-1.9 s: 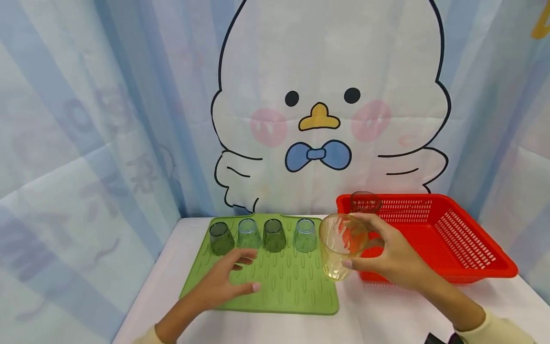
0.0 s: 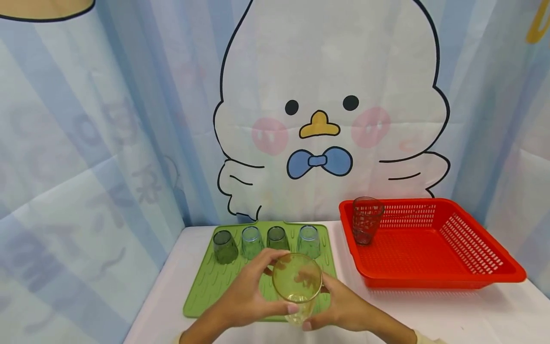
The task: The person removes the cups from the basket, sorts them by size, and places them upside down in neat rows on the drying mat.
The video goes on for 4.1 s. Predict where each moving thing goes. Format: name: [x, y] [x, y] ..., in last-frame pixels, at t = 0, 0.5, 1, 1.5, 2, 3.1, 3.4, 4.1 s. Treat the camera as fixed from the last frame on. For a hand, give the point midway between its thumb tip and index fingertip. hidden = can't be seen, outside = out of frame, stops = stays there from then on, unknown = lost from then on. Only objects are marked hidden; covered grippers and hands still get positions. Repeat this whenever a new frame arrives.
tall yellow transparent cup: [297, 286] [298, 284] [302, 282] [305, 277] [311, 278] [305, 281] [305, 281] [299, 278]
left hand: [296, 277] [296, 275] [294, 273] [286, 271] [281, 278] [255, 293] [232, 291] [214, 292]
right hand: [301, 293] [299, 304] [310, 299] [323, 285] [333, 278] [329, 274] [326, 272] [313, 265]

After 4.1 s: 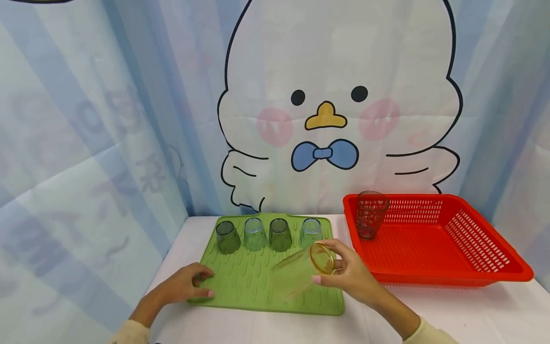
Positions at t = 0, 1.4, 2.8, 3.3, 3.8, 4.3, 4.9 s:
tall yellow transparent cup: [301, 271] [251, 256] [232, 260] stops
right hand: [315, 259] [254, 239] [231, 243] [230, 243] [237, 242] [269, 230] [335, 199]

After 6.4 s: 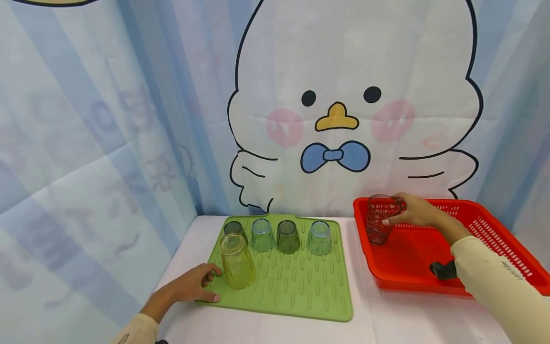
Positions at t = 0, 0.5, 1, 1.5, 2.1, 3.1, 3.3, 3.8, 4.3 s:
tall gray transparent cup: [382, 219] [387, 223] [393, 219] [392, 220] [370, 242] [313, 297] [311, 299] [308, 302] [307, 294]
left hand: [223, 285] [223, 284] [222, 284] [235, 289] [262, 290] [312, 284] [313, 288] [311, 289] [308, 278]
right hand: [386, 209] [388, 211] [397, 209] [399, 211] [376, 233] [322, 289] [320, 291] [317, 291] [314, 303]

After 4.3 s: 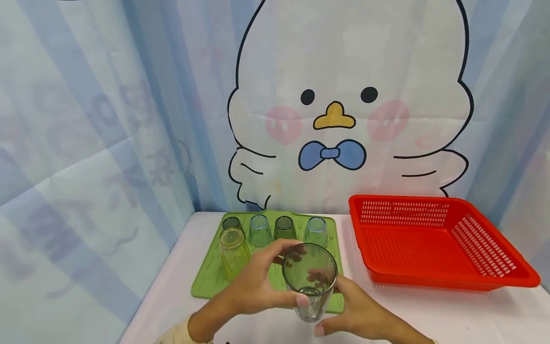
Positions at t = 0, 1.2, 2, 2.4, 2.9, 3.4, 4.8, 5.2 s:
tall gray transparent cup: [310, 279] [312, 275] [318, 277] [318, 279] [312, 284] [307, 286] [310, 273] [307, 268]
left hand: [308, 269] [301, 265] [292, 270] [289, 274] [281, 281] [275, 287] [222, 275] [222, 276]
right hand: [312, 295] [328, 290] [344, 283] [345, 282] [340, 283] [336, 284] [334, 268] [327, 261]

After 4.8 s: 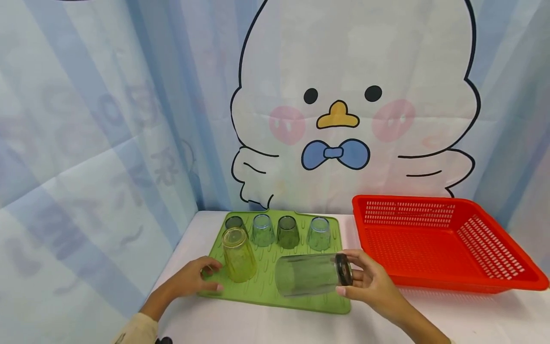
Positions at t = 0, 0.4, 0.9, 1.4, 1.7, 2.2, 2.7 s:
tall gray transparent cup: [313, 274] [310, 269] [301, 261] [292, 251] [287, 252] stops
right hand: [337, 269] [330, 261] [316, 249] [299, 237] [291, 237] [287, 233] [283, 233]

